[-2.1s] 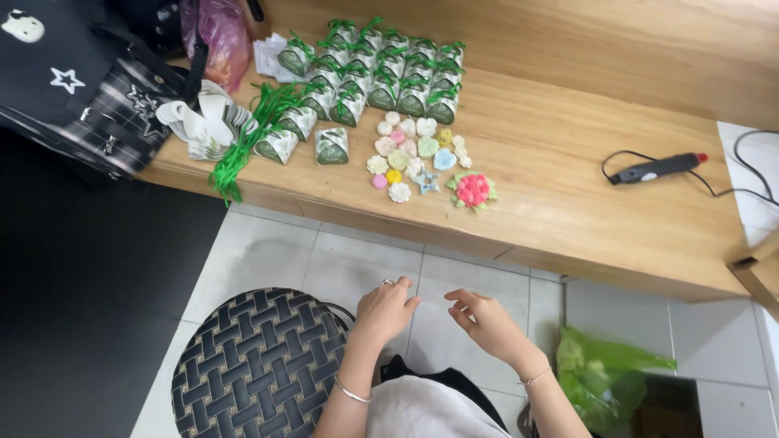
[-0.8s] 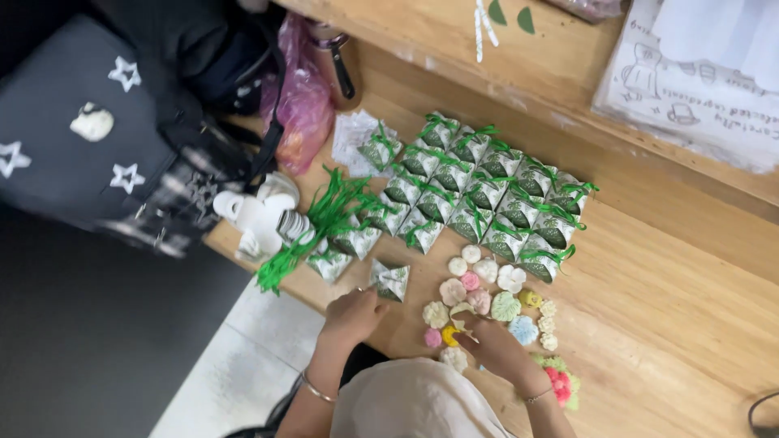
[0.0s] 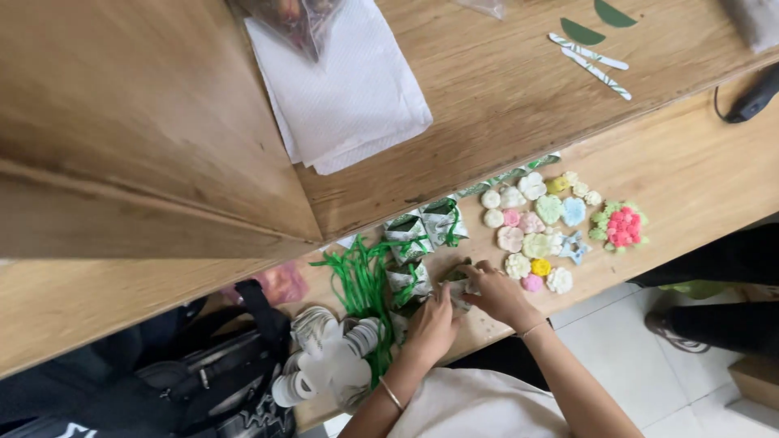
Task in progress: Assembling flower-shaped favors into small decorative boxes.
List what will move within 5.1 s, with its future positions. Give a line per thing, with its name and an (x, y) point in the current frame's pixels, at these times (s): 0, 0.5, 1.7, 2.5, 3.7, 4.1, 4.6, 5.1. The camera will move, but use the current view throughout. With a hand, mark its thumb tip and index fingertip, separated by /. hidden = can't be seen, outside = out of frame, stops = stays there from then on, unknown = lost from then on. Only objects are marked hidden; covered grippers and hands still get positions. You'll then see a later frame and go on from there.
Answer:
green and white paper favor box: (458, 286) (462, 277) (469, 268) (471, 270) (492, 283) (494, 292) (490, 286) (483, 260)
left hand: (460, 320)/(445, 283) (464, 302)/(455, 261) (467, 292)/(457, 257) (460, 286)/(451, 259) (492, 284)/(474, 277) (496, 286)/(470, 278) (468, 297)/(461, 283) (464, 297)/(469, 271)
right hand: (467, 296)/(463, 260) (464, 284)/(470, 251) (468, 281)/(470, 250) (505, 276)/(495, 255) (497, 274)/(495, 275) (501, 277)/(499, 278) (502, 277)/(499, 273) (488, 274)/(486, 243)

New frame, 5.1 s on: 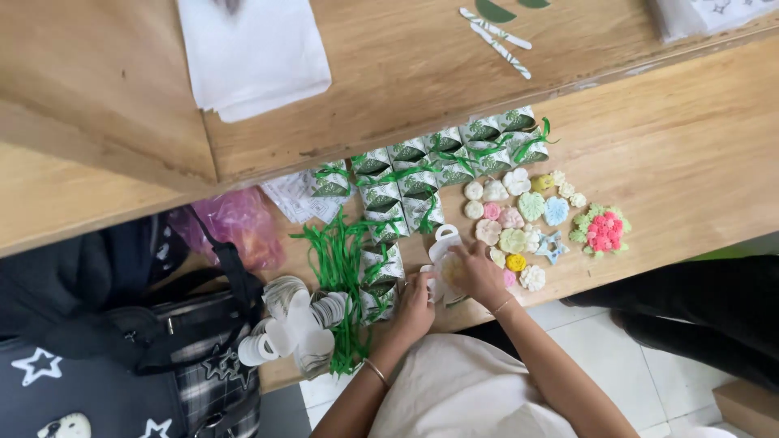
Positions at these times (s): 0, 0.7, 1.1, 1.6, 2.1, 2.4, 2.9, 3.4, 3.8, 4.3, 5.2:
green and white paper favor box: (447, 266) (453, 263) (467, 286) (477, 296) (521, 369) outside stops
pale yellow daisy-shaped favor: (452, 269) (453, 271) (455, 272) (471, 248) (485, 272) (486, 290) (497, 310) (506, 311) (505, 309) (497, 310) (508, 330)
white printed plastic sachet: hidden hidden (453, 268) (474, 250) (493, 278) (492, 297) (498, 320) (504, 321) (501, 317) (491, 310) (505, 325)
left hand: (425, 303)/(432, 276) (439, 290)/(422, 267) (426, 295)/(422, 275) (422, 292)/(418, 273) (453, 301)/(435, 274) (498, 305)/(479, 282) (501, 333)/(485, 298) (474, 316)/(488, 309) (472, 311)/(486, 303) (492, 326)/(480, 310) (518, 336)/(497, 307)
right hand: (451, 281)/(452, 250) (453, 288)/(455, 249) (459, 283)/(463, 245) (479, 257)/(485, 258) (507, 286)/(501, 263) (510, 306)/(503, 277) (511, 319)/(492, 303) (519, 324)/(509, 293) (514, 325)/(515, 298) (528, 318)/(513, 294) (519, 305)/(500, 294)

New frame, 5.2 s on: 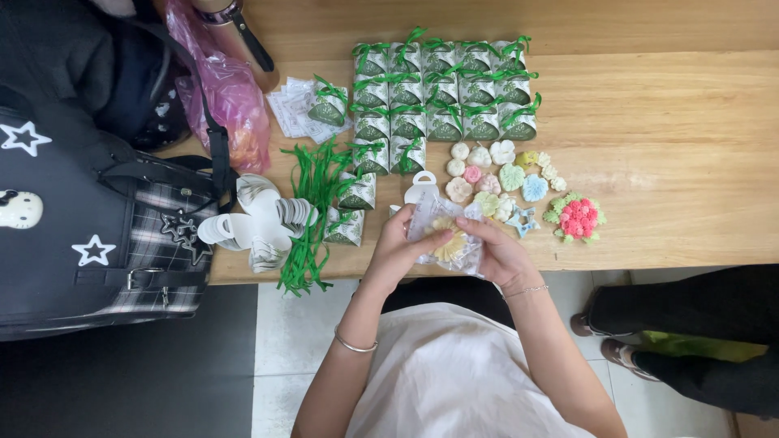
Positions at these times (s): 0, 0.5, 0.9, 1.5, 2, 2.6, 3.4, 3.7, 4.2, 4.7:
pale yellow daisy-shaped favor: (446, 238) (424, 219) (433, 231) (482, 198) (477, 196) (472, 185) (469, 187) (471, 191) (486, 194) (482, 185)
white printed plastic sachet: (444, 235) (425, 211) (427, 215) (366, 224) (368, 228) (372, 230) stops
left hand: (450, 236)/(440, 214) (415, 208)/(403, 197) (432, 218)/(417, 205) (351, 218)/(349, 213) (354, 219)/(353, 213) (358, 220)/(356, 216) stops
right hand: (461, 221)/(448, 213) (488, 206)/(459, 210) (453, 229)/(445, 226) (509, 196)/(474, 176) (519, 199)/(480, 163) (506, 177)/(449, 181) (470, 213)/(474, 165) (463, 215)/(472, 164) (475, 208)/(483, 177) (481, 202)/(486, 154)

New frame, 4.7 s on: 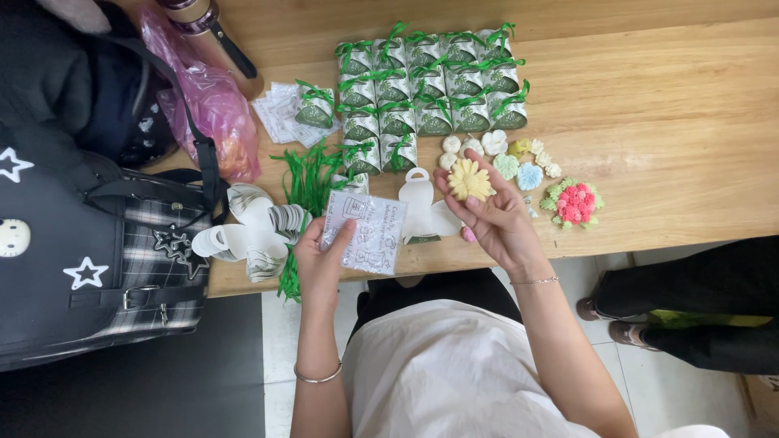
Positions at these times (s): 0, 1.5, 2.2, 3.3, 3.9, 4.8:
green and white paper favor box: (422, 212) (422, 212) (422, 212) (422, 212) (422, 212) (384, 190)
pale yellow daisy-shaped favor: (469, 180) (570, 134) (550, 139) stops
white printed plastic sachet: (364, 231) (415, 219) (395, 219) (288, 134) (300, 120) (276, 118)
green and white favor box with green bow: (315, 107) (315, 107) (315, 107) (316, 108) (302, 96) (305, 114)
left hand: (350, 224)/(347, 218) (403, 221)/(400, 198) (394, 208)/(348, 172) (284, 154)/(263, 123) (299, 128)/(270, 100) (379, 243)/(358, 235)
right hand: (468, 198)/(472, 147) (551, 141)/(584, 132) (409, 226)/(404, 222) (324, 115)/(315, 104) (316, 110)/(305, 84) (389, 261)/(381, 220)

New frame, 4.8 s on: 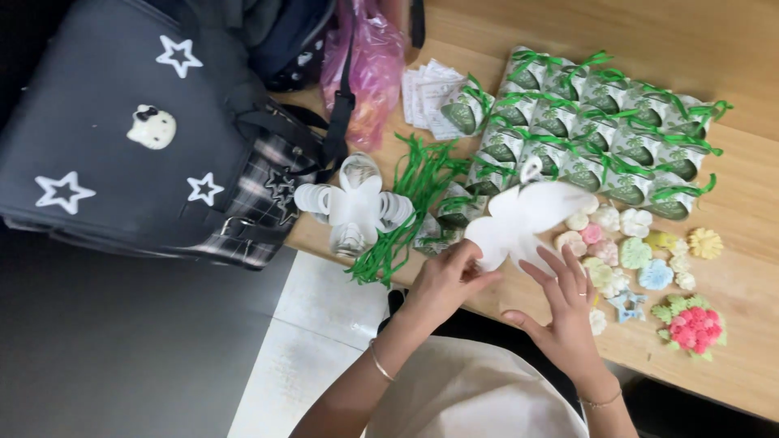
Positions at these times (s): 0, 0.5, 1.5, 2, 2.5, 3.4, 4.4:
green and white paper favor box: (517, 224) (335, 206) (347, 207) (347, 204) (355, 196) stops
green and white paper favor box: (437, 236) (437, 236) (437, 236) (437, 236) (453, 238) (480, 263) (484, 259)
green ribbon: (433, 238) (433, 238) (433, 238) (433, 238) (449, 230) (475, 261) (484, 240)
left hand: (495, 279)/(476, 261) (345, 265)/(327, 266) (368, 238)/(355, 245) (361, 234)/(351, 225) (444, 244)/(450, 229) (485, 269)/(477, 228) (478, 255)/(472, 242)
right hand: (506, 307)/(520, 264) (382, 235)/(366, 219) (377, 237)/(370, 227) (458, 233)/(451, 215) (489, 258)/(483, 248) (490, 243)/(497, 245) (488, 258)/(493, 256)

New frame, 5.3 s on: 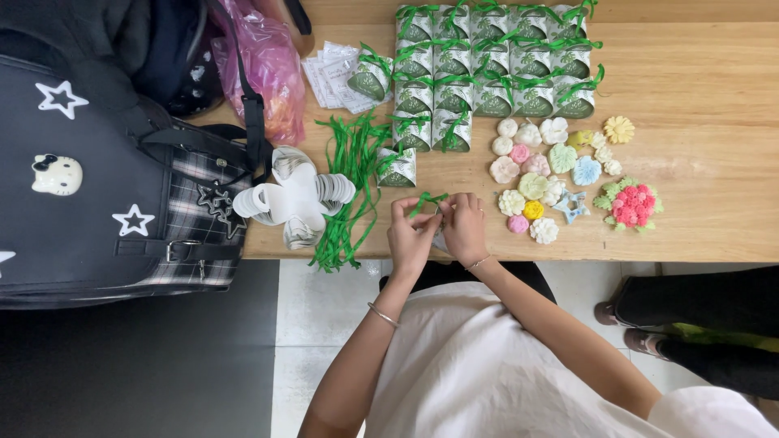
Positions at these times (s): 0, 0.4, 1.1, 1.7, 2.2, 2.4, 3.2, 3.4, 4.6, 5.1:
green and white paper favor box: (436, 227) (420, 215) (420, 222) (420, 222) (426, 225) (439, 221) (433, 223) (429, 223) (450, 212) (439, 212)
green ribbon: (427, 202) (450, 183) (413, 239) (358, 189) hidden hidden hidden hidden hidden hidden
left hand: (439, 217)/(416, 202) (414, 205)/(393, 190) (392, 253)/(390, 240) (350, 234)/(344, 234) (436, 236)/(417, 225) (436, 236)/(434, 227) (433, 230)/(423, 206) (421, 234)/(415, 214) (432, 227)/(435, 196) (421, 235)/(414, 196)
right hand: (443, 206)/(447, 202) (477, 175)/(469, 182) (407, 232)/(409, 237) (362, 145)/(358, 131) (433, 203)/(429, 199) (447, 208)/(447, 207) (443, 224)/(438, 212) (432, 225)/(443, 202) (479, 207)/(470, 191) (471, 206)/(478, 208)

